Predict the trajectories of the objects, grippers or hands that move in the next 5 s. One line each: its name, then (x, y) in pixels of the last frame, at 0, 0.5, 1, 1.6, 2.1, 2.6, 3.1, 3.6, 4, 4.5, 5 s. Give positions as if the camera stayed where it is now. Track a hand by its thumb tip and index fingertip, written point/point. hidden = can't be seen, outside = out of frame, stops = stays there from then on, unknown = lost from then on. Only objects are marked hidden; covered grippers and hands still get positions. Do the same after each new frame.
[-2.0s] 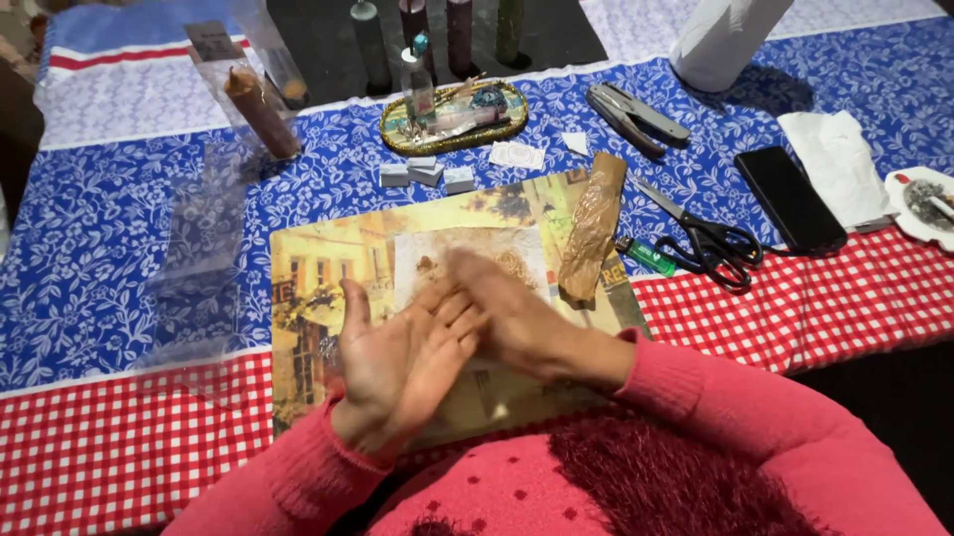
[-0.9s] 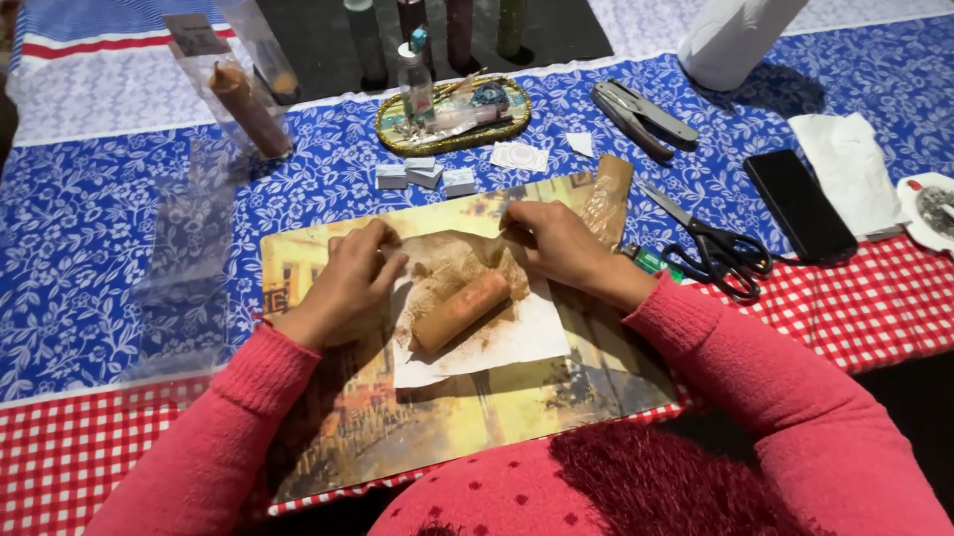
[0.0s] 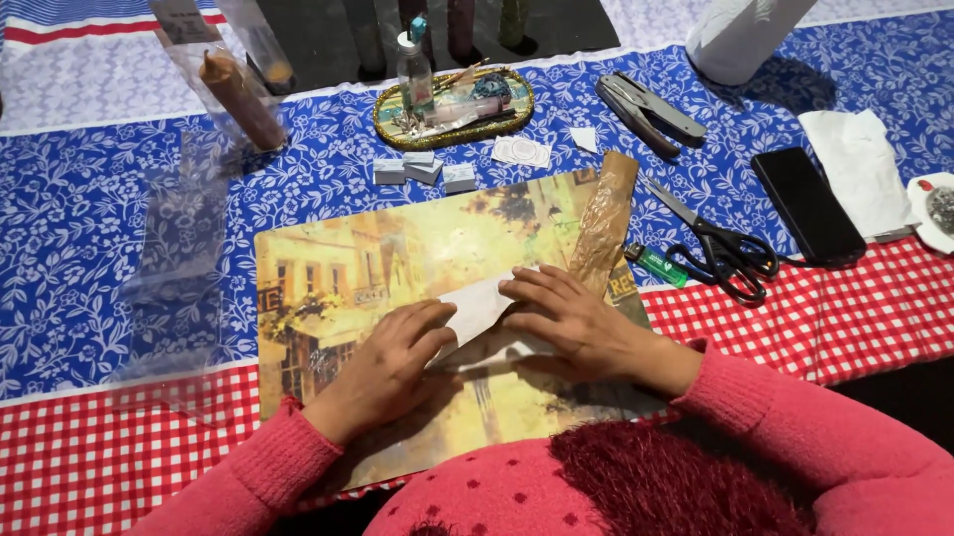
brown powder-coated candle: hidden hidden hidden hidden hidden hidden hidden (311, 195) (289, 200) stops
brown-stained paper towel: (480, 316) (467, 313) (459, 302) (333, 244) (273, 245) (272, 202) (296, 198) (315, 199) (304, 205) stops
left hand: (452, 377)/(449, 337) (448, 390)/(447, 338) (419, 337)/(423, 318) (280, 263)/(282, 250) (229, 272)/(232, 257) (208, 210)/(217, 192) (229, 192)/(240, 175) (266, 217)/(237, 177) (318, 342)/(383, 232) (502, 316)/(502, 295) (520, 278)/(523, 270)
right hand: (519, 367)/(505, 319) (523, 325)/(510, 307) (504, 293)/(492, 276) (370, 218)/(359, 211) (284, 206)/(265, 195) (295, 171)/(285, 162) (324, 180)/(316, 175) (347, 185)/(324, 149) (437, 414)/(390, 327) (616, 299)/(592, 281) (605, 291)/(582, 268)

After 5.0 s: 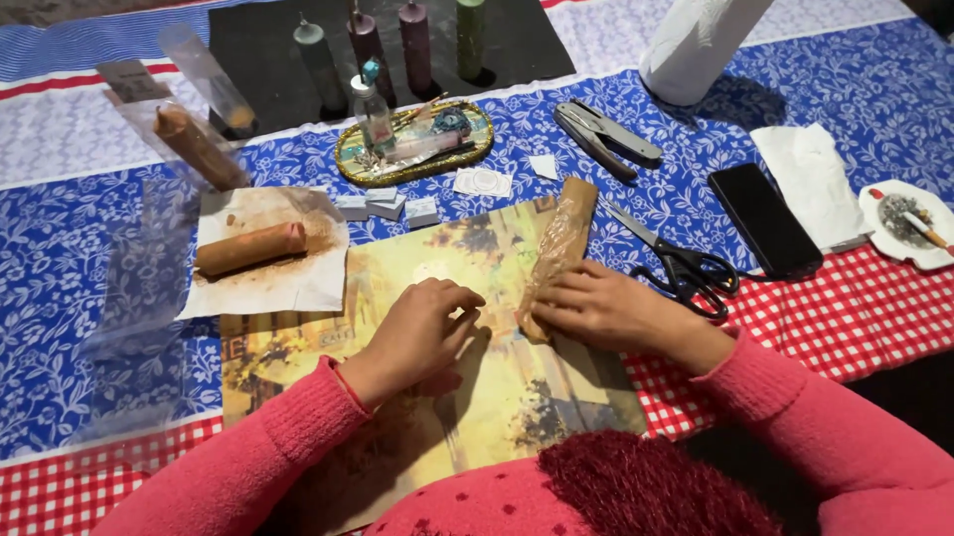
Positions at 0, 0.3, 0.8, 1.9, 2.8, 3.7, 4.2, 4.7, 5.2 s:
packet of brown powder: (558, 256) (552, 247) (551, 182) (500, 259) (476, 280) (468, 295) (467, 306) (478, 301) (470, 310)
left hand: (474, 316)/(477, 308) (473, 293)/(484, 279) (504, 225)/(492, 148) (473, 229)/(474, 217) (461, 241)/(463, 232) (464, 279)/(451, 270) (449, 264)/(465, 279) (470, 295)/(458, 275) (452, 279)/(458, 297)
right hand: (561, 322)/(535, 302) (563, 310)/(551, 296) (573, 196)/(566, 186) (539, 246)/(531, 231) (512, 257)/(528, 221) (486, 267)/(461, 237) (479, 283)/(474, 254) (487, 258)/(494, 282) (482, 296)/(481, 272)

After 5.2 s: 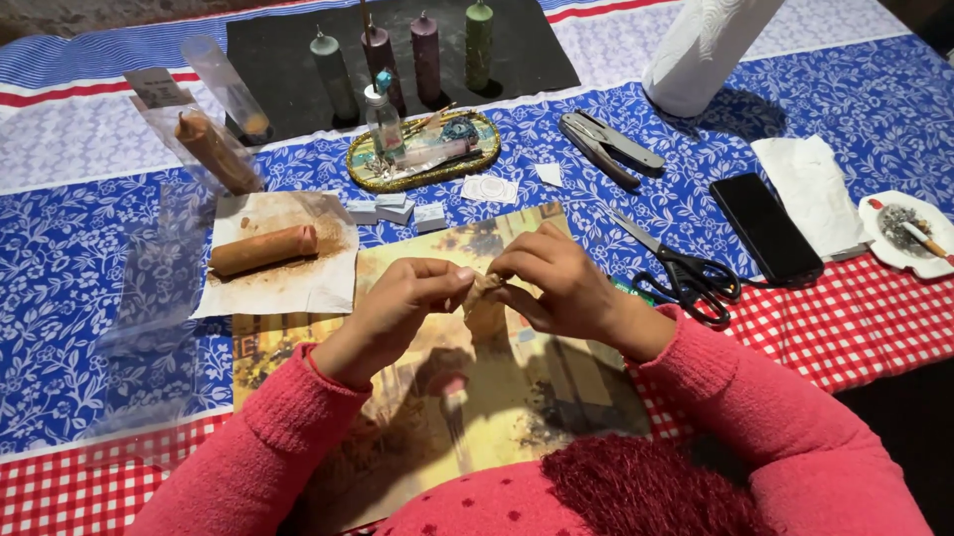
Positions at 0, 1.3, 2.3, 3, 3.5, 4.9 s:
packet of brown powder: (483, 307) (574, 114) (553, 124) stops
left hand: (466, 277)/(471, 295) (423, 327)/(410, 305) (403, 311)/(403, 295) (387, 277)/(448, 266) (398, 399)/(411, 333) (364, 351)/(352, 327)
right hand: (495, 293)/(495, 269) (578, 86)/(584, 76) (544, 89)/(548, 80) (444, 264)/(427, 203) (488, 296)/(474, 249) outside

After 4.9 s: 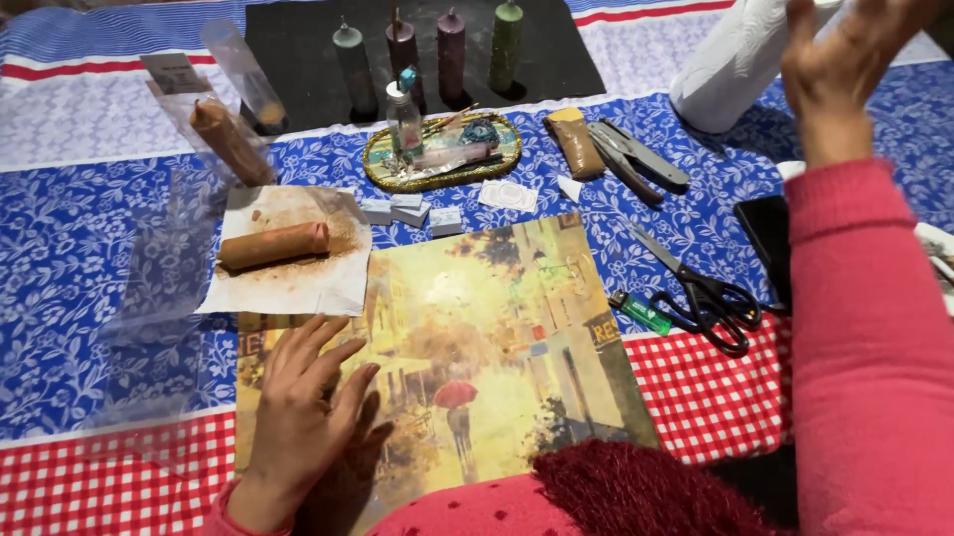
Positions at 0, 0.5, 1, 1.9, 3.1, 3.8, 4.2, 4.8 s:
paper towel roll: (741, 57) (722, 62) (675, 285) (710, 79) (750, 57) stops
white paper towel sheet: hidden hidden hidden (335, 298) (431, 255) (434, 214) (367, 286) (443, 373)
left hand: (370, 371)/(359, 344) (462, 327)/(452, 285) (539, 335)/(532, 180) (353, 263)/(362, 249) (355, 222)/(449, 186) (379, 347)/(433, 273) (380, 329)/(416, 270) (438, 384)/(485, 389)
right hand: (816, 24)/outside (764, 36)/(775, 17) (735, 117)/(692, 141) outside (406, 320)/(405, 192) (480, 279)/(458, 267) (410, 386)/(376, 315) (463, 370)/(475, 360)

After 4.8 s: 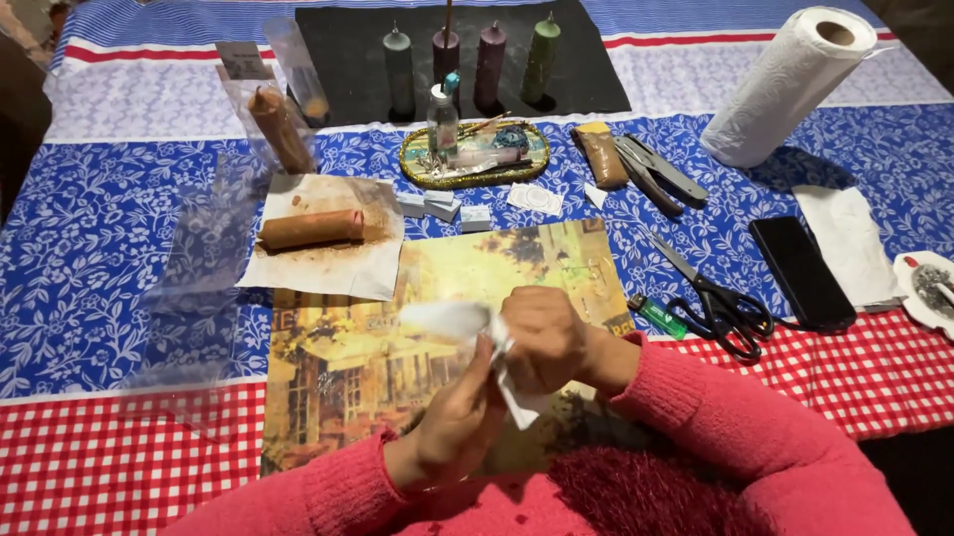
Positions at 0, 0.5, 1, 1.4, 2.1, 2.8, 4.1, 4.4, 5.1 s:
white paper towel sheet: (484, 345) (459, 367) (471, 352) (637, 237) (654, 247) stops
clear plastic bag: (197, 293) (197, 293) (197, 293) (197, 293) (232, 221) (217, 245) (347, 280) (398, 334) (521, 327)
left hand: (473, 360)/(518, 368) (255, 278)/(381, 237) (167, 257)/(163, 251) (188, 203)/(154, 208) (221, 161)/(203, 159) (211, 219)/(183, 189) (358, 256)/(365, 231) (403, 291)/(414, 240) (515, 290)/(523, 282)
right hand: (504, 345)/(512, 338) (489, 389)/(462, 373) (475, 393)/(442, 359) (622, 264)/(604, 224) (604, 268)/(593, 240) (606, 266)/(595, 240) (402, 299)/(393, 215) (449, 277)/(441, 252) (555, 250)/(557, 231)

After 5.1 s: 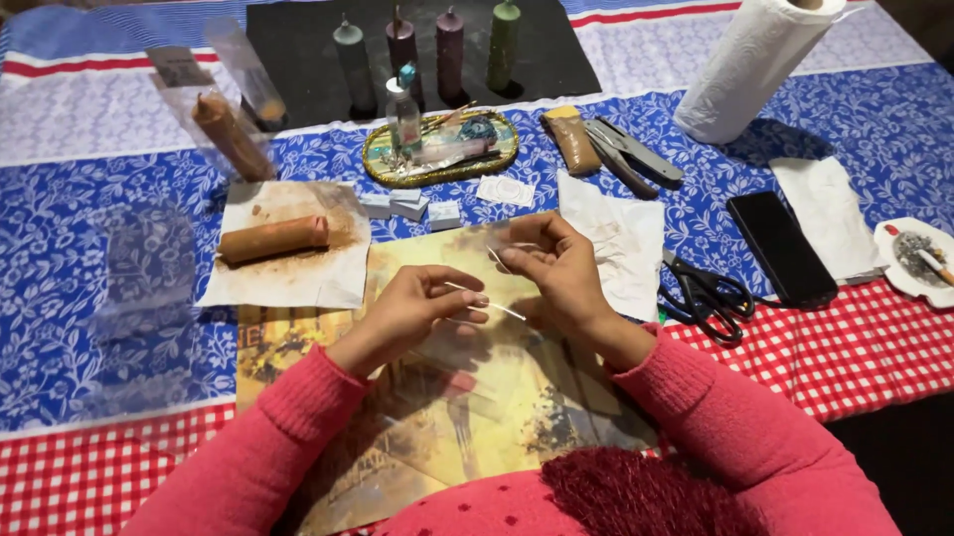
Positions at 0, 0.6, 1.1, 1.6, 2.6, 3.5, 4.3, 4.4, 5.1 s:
clear plastic bag: (465, 339) (457, 337) (450, 333) (466, 330) (513, 276) (464, 298) (457, 350) stops
left hand: (470, 295)/(481, 285) (455, 279)/(461, 267) (443, 265)/(453, 255) (436, 262)/(440, 257) (399, 299)/(404, 295) (353, 339)/(362, 282) (442, 258)/(455, 255) (442, 257)/(452, 252) (462, 271)/(480, 252)
right hand: (509, 251)/(511, 230) (501, 263)/(508, 221) (502, 269)/(506, 217) (529, 249)/(516, 228) (605, 171)/(610, 165) (518, 228)/(512, 220) (525, 300)/(540, 260) (532, 290)/(544, 268) (495, 263)/(505, 262)

